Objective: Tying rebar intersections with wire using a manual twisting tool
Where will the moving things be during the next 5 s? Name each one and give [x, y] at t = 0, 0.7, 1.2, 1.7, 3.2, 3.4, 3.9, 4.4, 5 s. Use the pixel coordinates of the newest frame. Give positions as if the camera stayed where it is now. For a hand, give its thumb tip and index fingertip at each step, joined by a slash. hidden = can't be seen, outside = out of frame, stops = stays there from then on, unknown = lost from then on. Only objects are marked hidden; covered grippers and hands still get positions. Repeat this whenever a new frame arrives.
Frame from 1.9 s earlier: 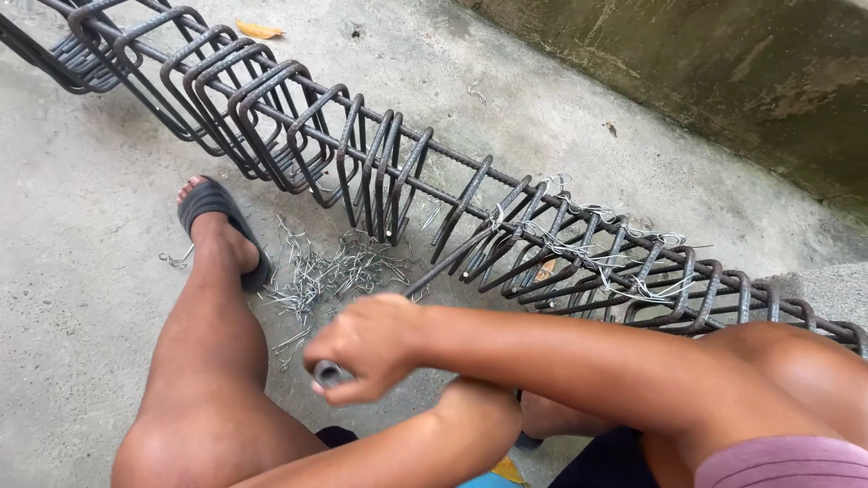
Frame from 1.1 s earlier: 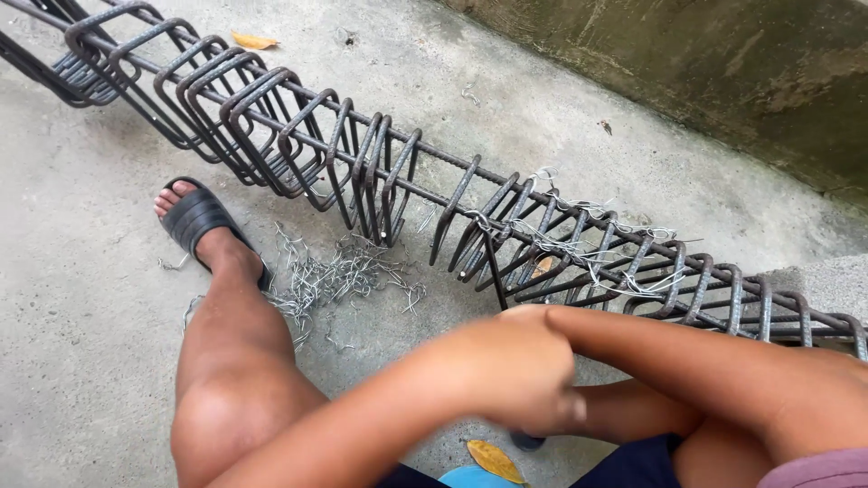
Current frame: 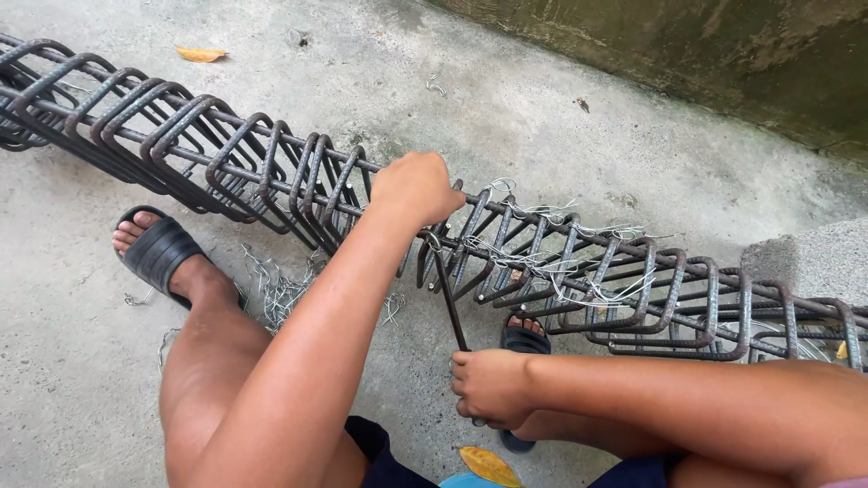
T-handled steel twisting hook: [458, 336] [469, 335] [419, 373] [429, 391] [595, 196] [575, 224] [573, 233] [579, 227] [581, 222]
left hand: [452, 200]/[428, 195] [451, 201]/[430, 198] [455, 194]/[433, 193] [458, 208]/[446, 204] [433, 254]/[451, 237] [439, 258]/[450, 240] [438, 257]/[449, 244] [439, 252]/[449, 245] [463, 204]/[439, 192]
right hand: [489, 420]/[477, 404] [495, 409]/[489, 395] outside outside [579, 233]/[579, 238] [553, 250]/[554, 251] [537, 269]/[542, 255] [541, 257]/[550, 243] [552, 247]/[554, 237]

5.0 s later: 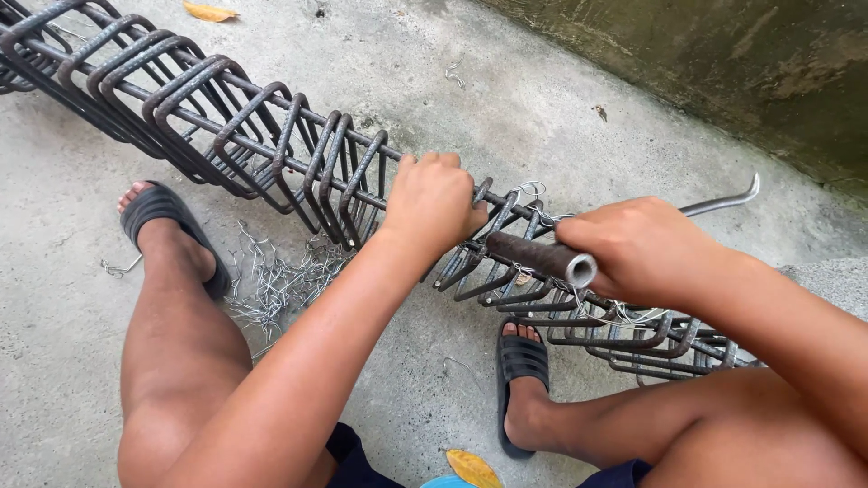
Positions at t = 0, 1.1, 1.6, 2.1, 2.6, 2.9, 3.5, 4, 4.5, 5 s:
T-handled steel twisting hook: [610, 237] [585, 170] [550, 144] [549, 149] [577, 173] [603, 219] [621, 220] [619, 244] [612, 241] [608, 217]
left hand: [480, 203]/[456, 187] [481, 194]/[471, 181] [482, 199]/[461, 186] [486, 198]/[460, 199] [487, 194]/[472, 164] [486, 191]/[483, 173] stops
right hand: [576, 260]/[579, 250] [573, 183]/[571, 170] [545, 158]/[536, 146] [549, 161]/[541, 153] [565, 181]/[572, 190] [543, 251]/[574, 240] [546, 250]/[566, 243] [556, 258]/[559, 256] [559, 250]/[556, 248] [563, 238]/[580, 236]

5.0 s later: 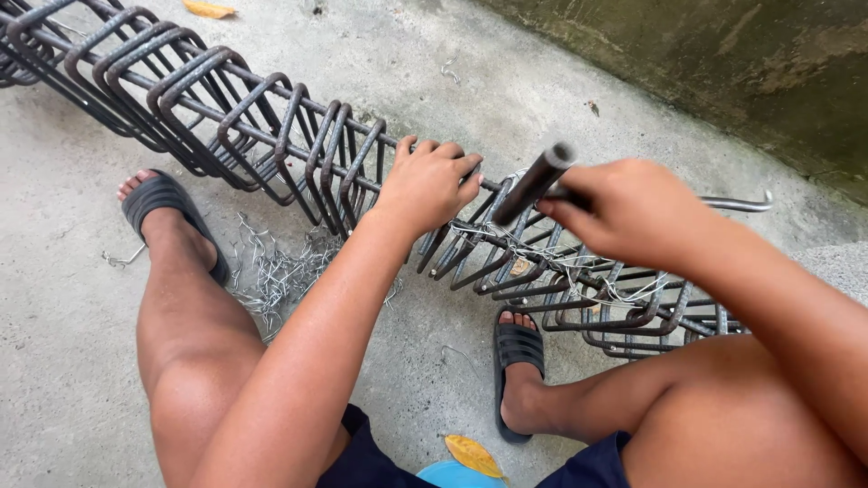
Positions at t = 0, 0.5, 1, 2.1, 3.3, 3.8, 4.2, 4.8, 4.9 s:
T-handled steel twisting hook: [597, 197] [604, 212] [594, 223] [612, 228] [602, 226] [588, 236] [599, 239] [595, 226] [601, 229]
right hand: [555, 218]/[571, 216] [548, 230]/[568, 232] [530, 232]/[561, 233] [529, 250]/[565, 243] [542, 238]/[571, 240] [535, 256]/[555, 244] [547, 264]/[564, 246] [545, 249]/[559, 243] [549, 250]/[564, 246]

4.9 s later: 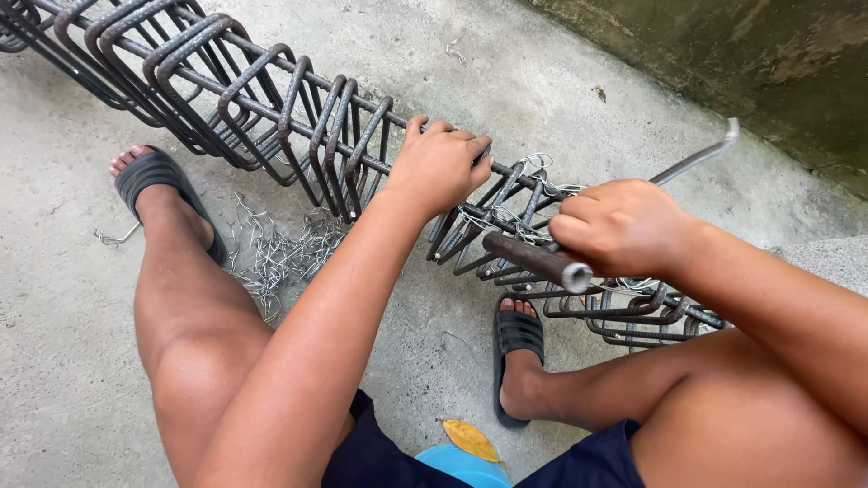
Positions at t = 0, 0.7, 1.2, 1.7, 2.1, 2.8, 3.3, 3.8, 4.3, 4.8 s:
T-handled steel twisting hook: [610, 217] [639, 142] [660, 130] [610, 138] [582, 101] [584, 105] [600, 110] [647, 122] [612, 67] [596, 71]
left hand: [488, 160]/[483, 146] [481, 148]/[459, 153] [508, 174]/[452, 155] [504, 171]/[451, 145] [483, 157]/[458, 155] [472, 161]/[455, 164] [470, 155]/[452, 156] [371, 152]/[356, 151] [413, 325]/[396, 321] [425, 281]/[393, 288]
right hand: [557, 237]/[573, 233] [624, 148]/[635, 153] [590, 102]/[596, 104] [559, 121]/[557, 126] [566, 90]/[559, 90] [551, 79]/[539, 88] [583, 95]/[577, 107] [634, 114]/[638, 118] [616, 73]/[626, 92] [613, 84]/[617, 92]

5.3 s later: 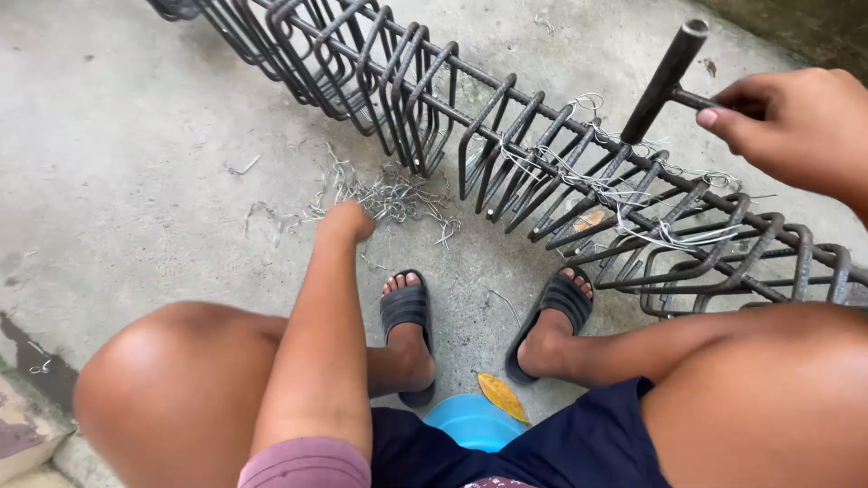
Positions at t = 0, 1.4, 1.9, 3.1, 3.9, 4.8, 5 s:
T-handled steel twisting hook: [726, 111] [774, 97] [674, 195] [480, 262] [473, 260] [471, 276] [471, 278]
short piece of tie wire: [503, 301] hidden [431, 253] [440, 258] [434, 266] stops
left hand: [365, 229]/[358, 227] [465, 287]/[462, 296] [425, 255]/[425, 260] [445, 274]/[453, 285] [435, 283]/[445, 295] stops
right hand: [715, 118]/[726, 116] [786, 108]/[766, 108] [691, 212]/[698, 218] [488, 270]/[497, 280] [473, 272]/[477, 284] [473, 283]/[484, 299] [473, 282]/[484, 297]

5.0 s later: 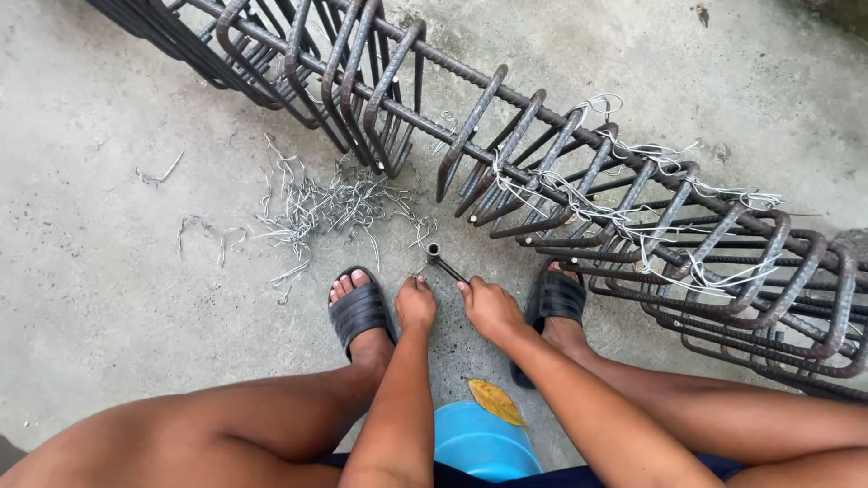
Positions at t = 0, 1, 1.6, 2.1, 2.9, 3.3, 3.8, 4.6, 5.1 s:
T-handled steel twisting hook: [460, 278] [462, 273] [461, 268] [458, 277] [453, 282] [454, 278] [457, 268] [455, 297] [539, 381]
short piece of tie wire: [420, 271] [424, 265] [420, 264] [422, 268] [421, 271] [420, 267] [420, 268] [412, 246] [465, 278]
left hand: [419, 278]/[426, 288] [419, 276]/[423, 280] [417, 272]/[421, 276] [417, 275]/[421, 279] [417, 276]/[421, 283] [417, 275]/[420, 282] [415, 282]/[418, 288] [410, 236]/[416, 250] [455, 284]/[439, 314]
right hand: [464, 284]/[475, 296] [467, 285]/[477, 297] [461, 278]/[472, 290] [460, 286]/[471, 297] [457, 283]/[469, 293] [458, 290]/[470, 300] [462, 282]/[471, 295] [452, 286]/[453, 282] [473, 261]/[453, 254]

